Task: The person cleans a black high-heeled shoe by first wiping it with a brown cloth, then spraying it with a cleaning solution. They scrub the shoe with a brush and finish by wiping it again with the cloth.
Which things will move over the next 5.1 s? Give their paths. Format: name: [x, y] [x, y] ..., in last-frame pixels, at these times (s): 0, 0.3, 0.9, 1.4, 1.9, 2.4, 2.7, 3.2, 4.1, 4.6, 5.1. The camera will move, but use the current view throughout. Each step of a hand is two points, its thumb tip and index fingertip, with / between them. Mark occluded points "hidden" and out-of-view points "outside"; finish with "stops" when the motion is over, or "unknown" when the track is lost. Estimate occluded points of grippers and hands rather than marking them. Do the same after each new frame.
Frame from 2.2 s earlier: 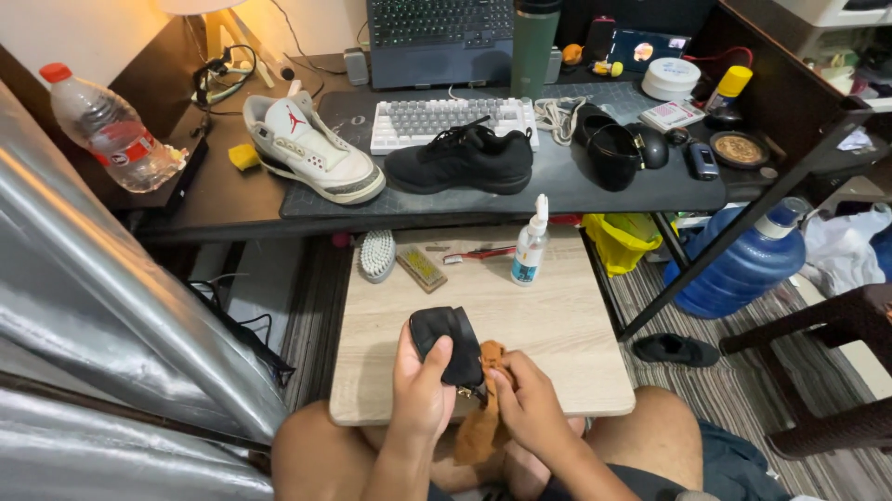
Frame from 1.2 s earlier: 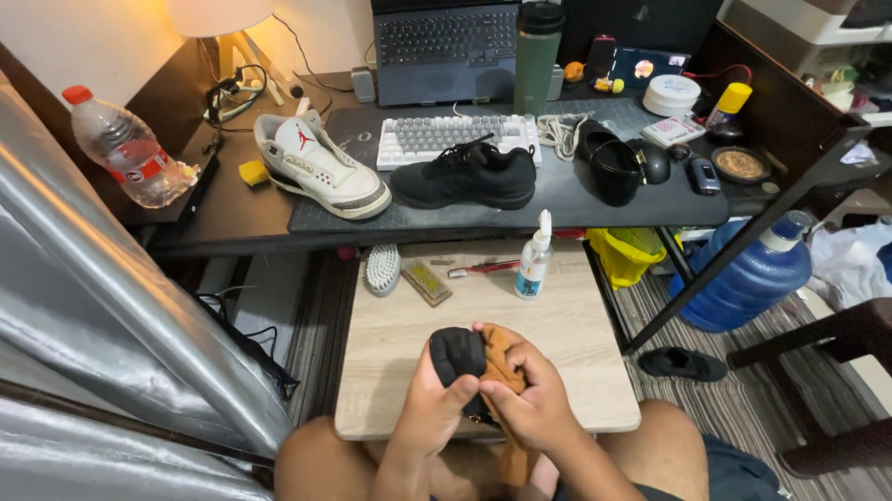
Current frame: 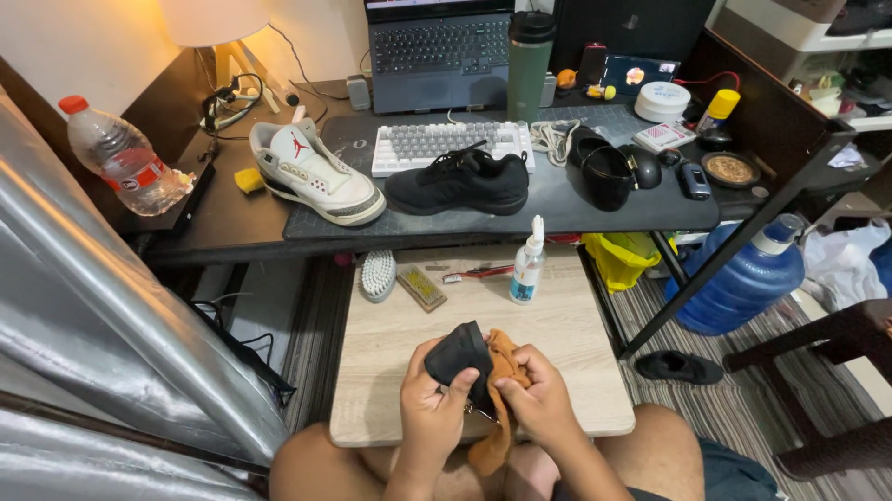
black strapped shoe with gold buckle: [463, 362] [461, 365] [459, 367] [470, 375] [470, 381] [472, 385] [471, 371] [459, 354] [469, 353] stops
orange-brown cloth: [502, 387] [499, 368] [497, 374] [509, 341] [498, 363] [496, 361] [508, 365] [488, 384] [499, 377] [496, 384] [494, 396]
left hand: [471, 368]/[469, 345] [478, 372]/[473, 346] [472, 378]/[467, 352] [475, 382]/[471, 359] [475, 386]/[471, 359] [478, 379]/[479, 362] [472, 373]/[472, 356] [461, 360]/[464, 344] [476, 370]/[476, 340] [478, 368]/[485, 347] [470, 364]/[469, 339]
right hand: [499, 377]/[511, 376] [486, 366]/[507, 351] [494, 362]/[499, 311] [531, 349]/[525, 311] [525, 360]/[502, 337] [530, 354]/[500, 350] [528, 336]/[500, 332] [488, 407]/[485, 388] [498, 406]/[496, 363] [497, 416]/[503, 377] [497, 418]/[499, 381]

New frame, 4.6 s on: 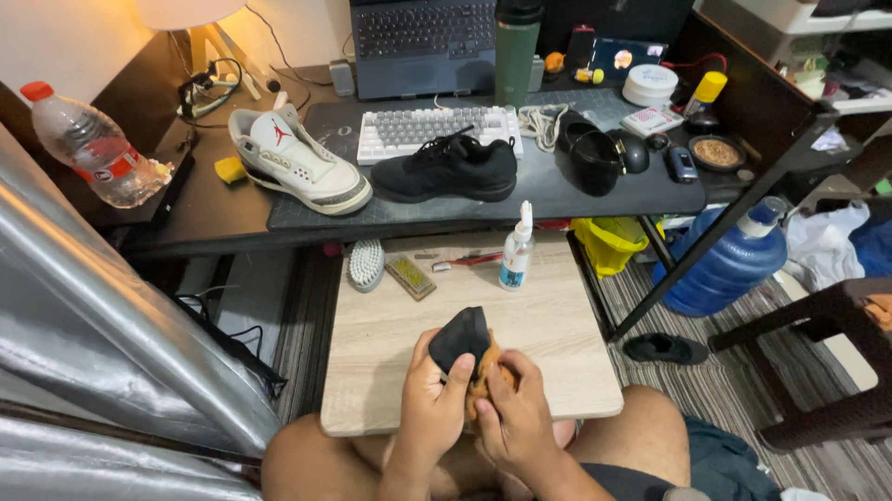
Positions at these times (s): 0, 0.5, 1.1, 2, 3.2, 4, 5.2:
black strapped shoe with gold buckle: [461, 341] [457, 340] [447, 340] [447, 336] [443, 343] [433, 362] [472, 376]
orange-brown cloth: [485, 370] [484, 382] [475, 405] [479, 364] [478, 400] [499, 411] [526, 345]
left hand: [467, 355]/[474, 334] [459, 351]/[458, 326] [454, 352]/[443, 337] [457, 355]/[453, 342] [437, 348]/[440, 340] [401, 350]/[411, 345] [479, 388]/[485, 362]
right hand: [487, 402]/[492, 363] [487, 404]/[489, 367] [490, 402]/[485, 386] [482, 397]/[475, 370] [493, 410]/[481, 382] [519, 384]/[504, 371] [490, 399]/[492, 342]

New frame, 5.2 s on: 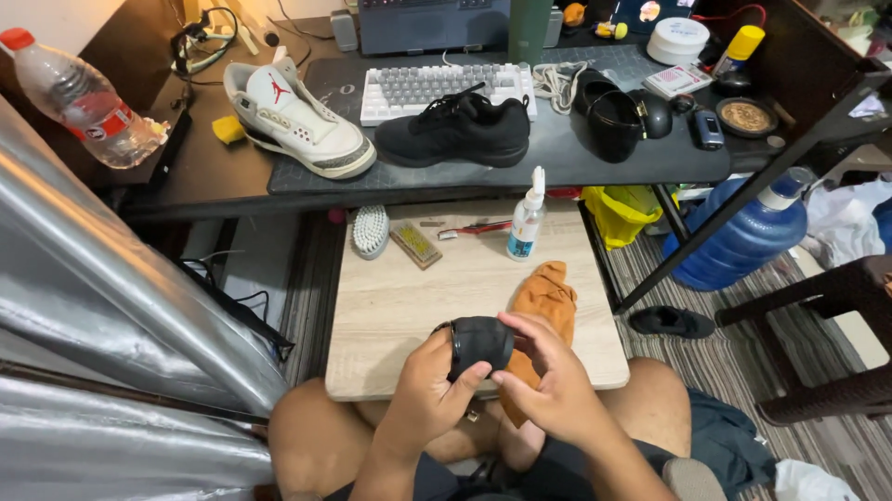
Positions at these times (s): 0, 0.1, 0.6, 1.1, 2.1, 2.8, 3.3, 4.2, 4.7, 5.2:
black strapped shoe with gold buckle: [478, 349] [475, 351] [479, 360] [467, 369] [425, 368] [455, 361] [464, 366] [392, 360] [426, 380] [419, 361]
orange-brown cloth: [541, 317] [541, 317] [541, 317] [541, 317] [541, 317] [541, 317] [541, 317] [548, 331] [583, 306] [548, 337]
left hand: [485, 362]/[492, 335] [484, 363]/[493, 337] [488, 369]/[498, 343] [471, 366]/[492, 352] [437, 325]/[455, 329] [446, 374]/[484, 357] [451, 367]/[486, 379] [390, 333]/[382, 306] [452, 315]/[419, 301] [551, 388]/[526, 308]
right hand: [496, 372]/[499, 314] [495, 371]/[499, 319] [512, 360]/[510, 332] [533, 332]/[536, 346] [493, 419]/[480, 374] [481, 418]/[514, 330] [492, 400]/[508, 349] [574, 327]/[567, 299] [624, 292]/[621, 267] [581, 328]/[580, 305]

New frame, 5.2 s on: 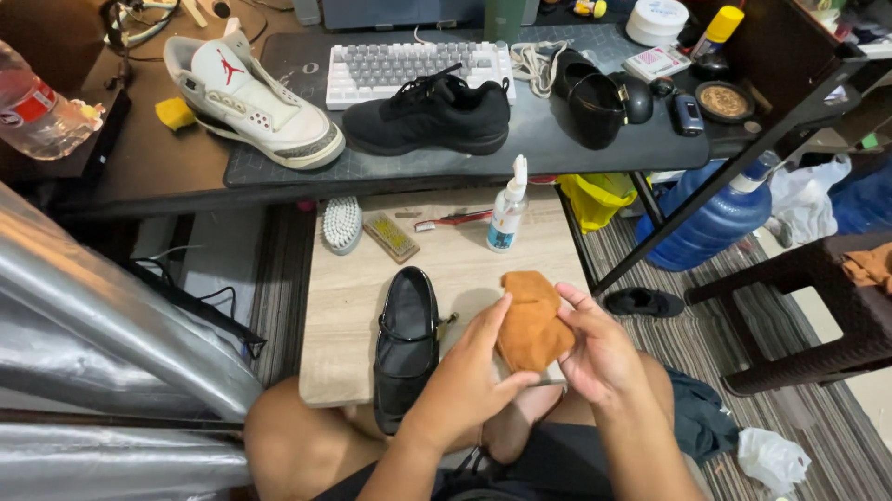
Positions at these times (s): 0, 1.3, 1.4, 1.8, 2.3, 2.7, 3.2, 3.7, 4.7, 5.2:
orange-brown cloth: [531, 323] [516, 348] [525, 352] [508, 321] [518, 357] [517, 336] [519, 345] [530, 364] [510, 335] [493, 315]
left hand: [535, 374]/[508, 294] [505, 357]/[484, 292] [487, 337]/[474, 295] [429, 299]/[444, 296] [502, 336]/[500, 320] [503, 356]/[462, 318] [476, 328]/[467, 314] [444, 322]/[442, 313] [464, 356]/[463, 354] [464, 349]/[460, 323]
right hand: [562, 312]/[561, 289] [547, 331]/[542, 331] [563, 320]/[559, 325] [590, 312]/[592, 316] [551, 308]/[550, 341] [586, 298]/[571, 312] [596, 308]/[586, 308] [649, 301]/[637, 290] [592, 325]/[588, 340] [553, 322]/[559, 305]

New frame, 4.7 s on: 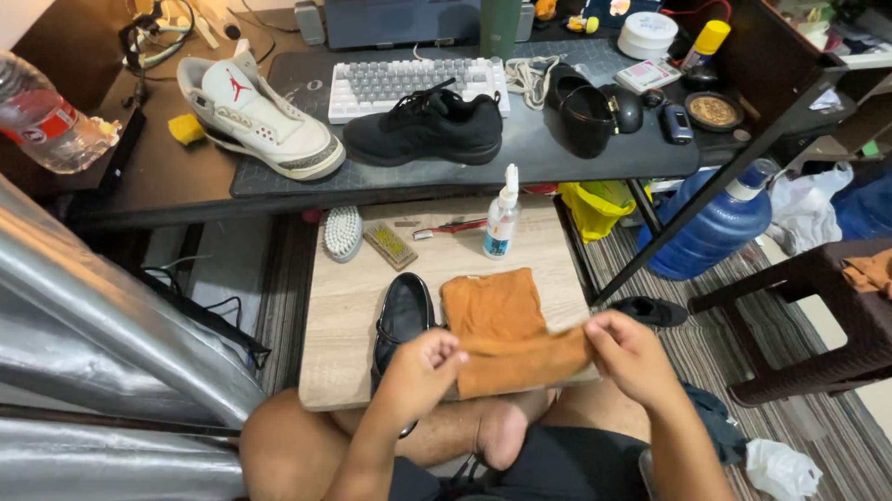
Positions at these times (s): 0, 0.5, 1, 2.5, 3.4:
orange-brown cloth: [507, 334] [490, 315] [496, 328] [490, 335] [499, 332]
left hand: [463, 355]/[461, 353] [462, 348]/[459, 323] [477, 383]/[478, 387] [475, 363]/[458, 332] [501, 369]/[489, 329]
right hand: [587, 324]/[584, 338] [551, 323]/[557, 306] [557, 370]/[551, 362] [531, 324]/[536, 292] [535, 319]/[545, 296]

